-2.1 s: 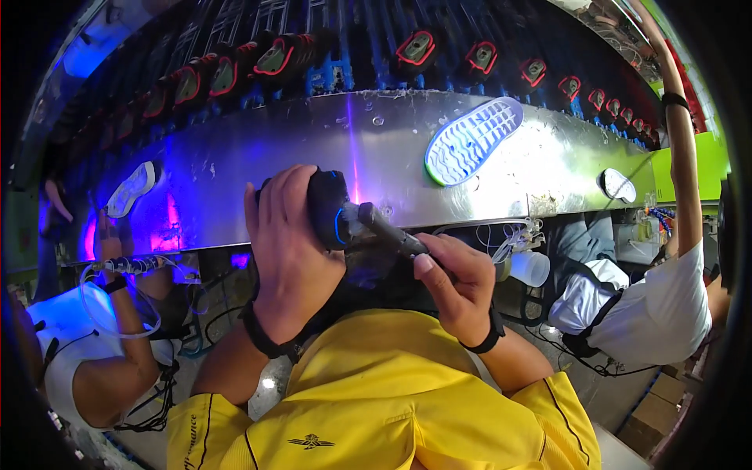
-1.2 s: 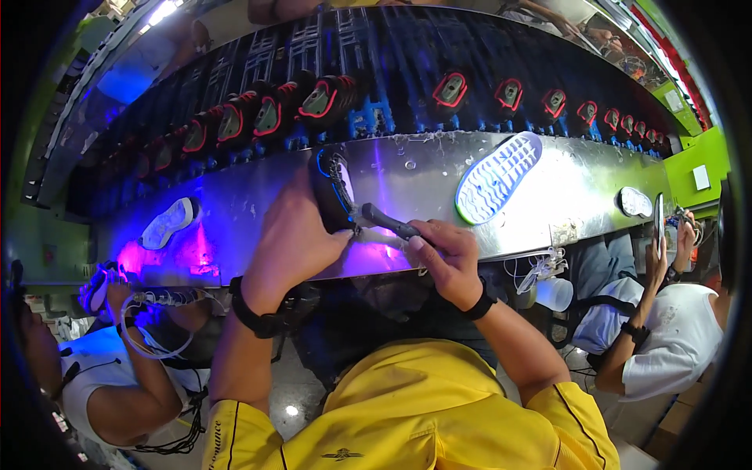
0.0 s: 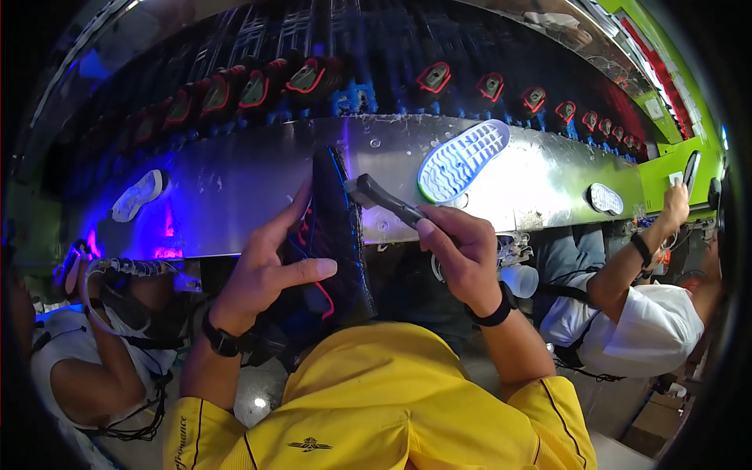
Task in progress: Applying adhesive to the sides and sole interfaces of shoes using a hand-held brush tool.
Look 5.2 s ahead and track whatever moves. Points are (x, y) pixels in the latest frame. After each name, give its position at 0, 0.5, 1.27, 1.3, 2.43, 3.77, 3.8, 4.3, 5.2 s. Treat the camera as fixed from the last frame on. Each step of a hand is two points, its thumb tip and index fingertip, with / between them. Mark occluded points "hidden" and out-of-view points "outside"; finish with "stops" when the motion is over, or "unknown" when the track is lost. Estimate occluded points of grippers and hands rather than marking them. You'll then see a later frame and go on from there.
dark-handled adhesive brush: (391, 203) (388, 240) (416, 204) (418, 200) (423, 182) (484, 184) (483, 183) (479, 187) (376, 204)
black shoe upper with red trim: (335, 239) (328, 224) (332, 204) (333, 203) (332, 221) (438, 51) (438, 49) (371, 70) (371, 70)
black shoe upper with red trim: (309, 75) (309, 75) (309, 75) (309, 75) (309, 75) (309, 75) (309, 75) (291, 47) (289, 225)
left hand: (334, 269)/(318, 179) (320, 241)/(308, 167) (298, 174)/(309, 174) (298, 175)/(309, 176) (321, 227)/(364, 246) (421, 80)/(421, 60) (420, 76)/(420, 56) (310, 74)/(297, 57) (316, 241)/(297, 197)
right hand: (423, 225)/(414, 213) (423, 257)/(415, 244) (466, 223)/(460, 206) (468, 220)/(463, 200) (459, 197)/(455, 173) (495, 209)/(488, 203) (496, 210)/(487, 204) (489, 215)/(483, 206) (393, 222)/(389, 231)

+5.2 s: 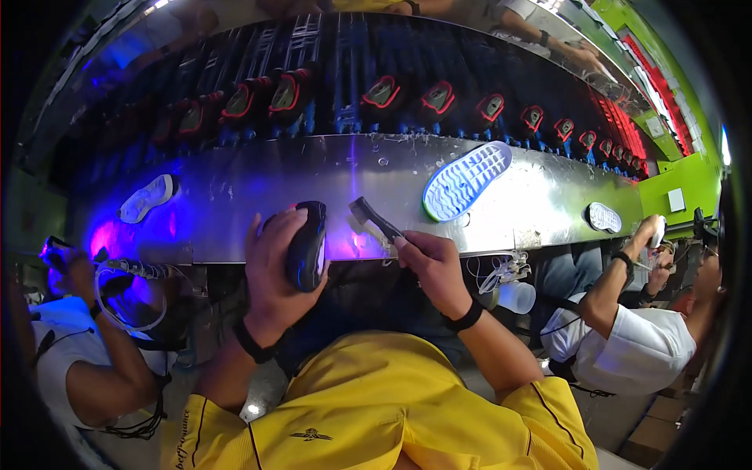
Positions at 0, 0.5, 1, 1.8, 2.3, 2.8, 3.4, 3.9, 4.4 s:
dark-handled adhesive brush: (381, 223) (349, 228) (348, 264) (387, 246) (362, 201) (353, 207) (362, 212) (400, 227) (400, 247)
black shoe upper with red trim: (303, 246) (298, 263) (298, 262) (334, 230) (312, 189) (299, 174) (317, 232) (340, 259) (335, 254)
left hand: (321, 260)/(305, 215) (313, 276)/(299, 245) (313, 275)/(299, 243) (333, 238)/(327, 191) (318, 213)/(309, 168) (305, 208)/(295, 153) (318, 255)/(289, 181) (338, 290)/(316, 200) (331, 276)/(314, 191)
right hand: (398, 241)/(393, 251) (366, 242)/(363, 243) (372, 277)/(361, 283) (420, 269)/(416, 247) (384, 220)/(379, 204) (371, 227)/(370, 214) (388, 238)/(378, 229) (433, 250)/(427, 237) (440, 267)/(436, 249)

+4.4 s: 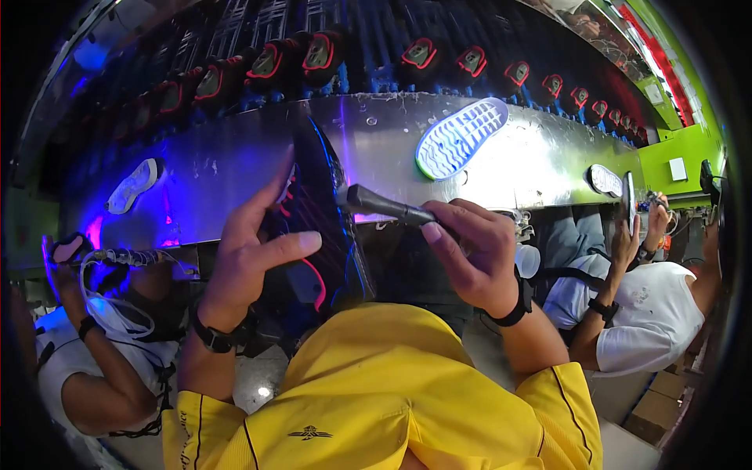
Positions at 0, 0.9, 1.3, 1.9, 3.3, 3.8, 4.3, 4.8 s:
dark-handled adhesive brush: (388, 208) (419, 187) (419, 169) (425, 179) (502, 188) (487, 176) (427, 184) (360, 206)
black shoe upper with red trim: (320, 217) (335, 195) (335, 199) (342, 211) (442, 20) (441, 38) stops
black shoe upper with red trim: (267, 60) (267, 60) (267, 60) (267, 60) hidden (294, 62) (283, 130) (294, 249)
left hand: (315, 240)/(297, 155) (287, 167)/(305, 173) (289, 188)/(334, 213) (316, 220)/(351, 233) (428, 46)/(420, 32) (321, 55)/(310, 40) (289, 143)/(273, 110) (315, 264)/(293, 223)
right hand: (430, 228)/(426, 210) (472, 202)/(470, 183) (479, 178)/(471, 149) (463, 190)/(456, 170) (511, 214)/(501, 206) (494, 211)/(484, 200) (438, 212)/(438, 199) (378, 220)/(378, 226)

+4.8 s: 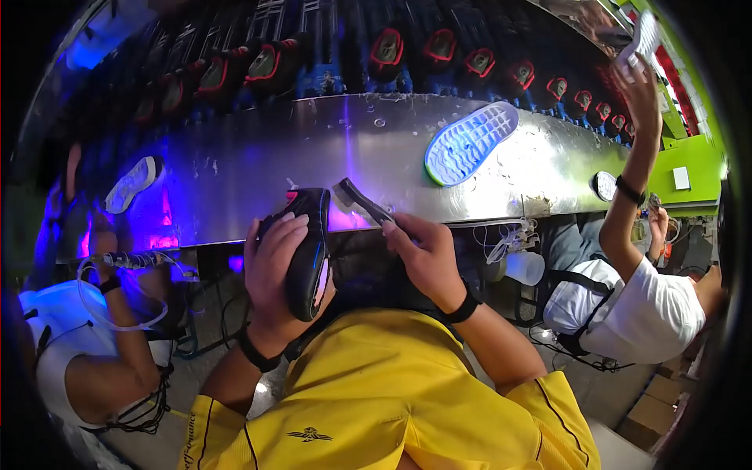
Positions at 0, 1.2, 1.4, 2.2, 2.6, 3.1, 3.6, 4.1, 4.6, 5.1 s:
dark-handled adhesive brush: (370, 208) (387, 265) (408, 249) (367, 191) (369, 209) (385, 209) (394, 216) (397, 249) (402, 216) (414, 237)
black shoe upper with red trim: (304, 253) (326, 236) (344, 222) (309, 156) (294, 155) (321, 218) (328, 228) (307, 205) (328, 209) (317, 196)
left hand: (324, 267)/(305, 226) (341, 245)/(324, 195) (349, 225)/(337, 180) (331, 196)/(308, 143) (302, 198)/(276, 128) (321, 241)/(294, 156) (326, 252)/(304, 162) (296, 210)/(286, 144) (316, 216)/(304, 143) (299, 183)/(294, 136)
right hand: (389, 223)/(388, 229) (414, 284)/(403, 272) (434, 274)/(430, 258) (388, 214)/(384, 198) (386, 228)/(386, 216) (413, 235)/(410, 218) (428, 238)/(425, 220) (433, 266)/(425, 247) (438, 239)/(435, 221) (453, 255)/(447, 236)

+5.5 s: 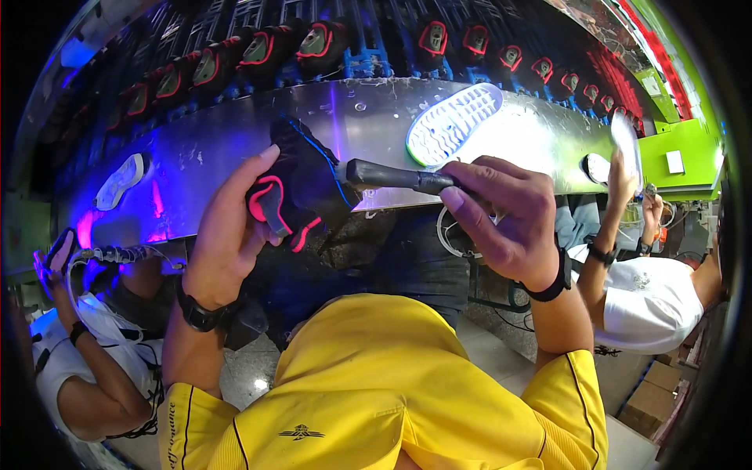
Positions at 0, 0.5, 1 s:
dark-handled adhesive brush: (397, 177) (399, 155) (408, 174)
left hand: (267, 153)/(286, 158) (274, 177)/(320, 196) (290, 197)/(345, 220)
right hand: (451, 195)/(448, 173) (454, 175)/(454, 144) (448, 187)/(438, 165)

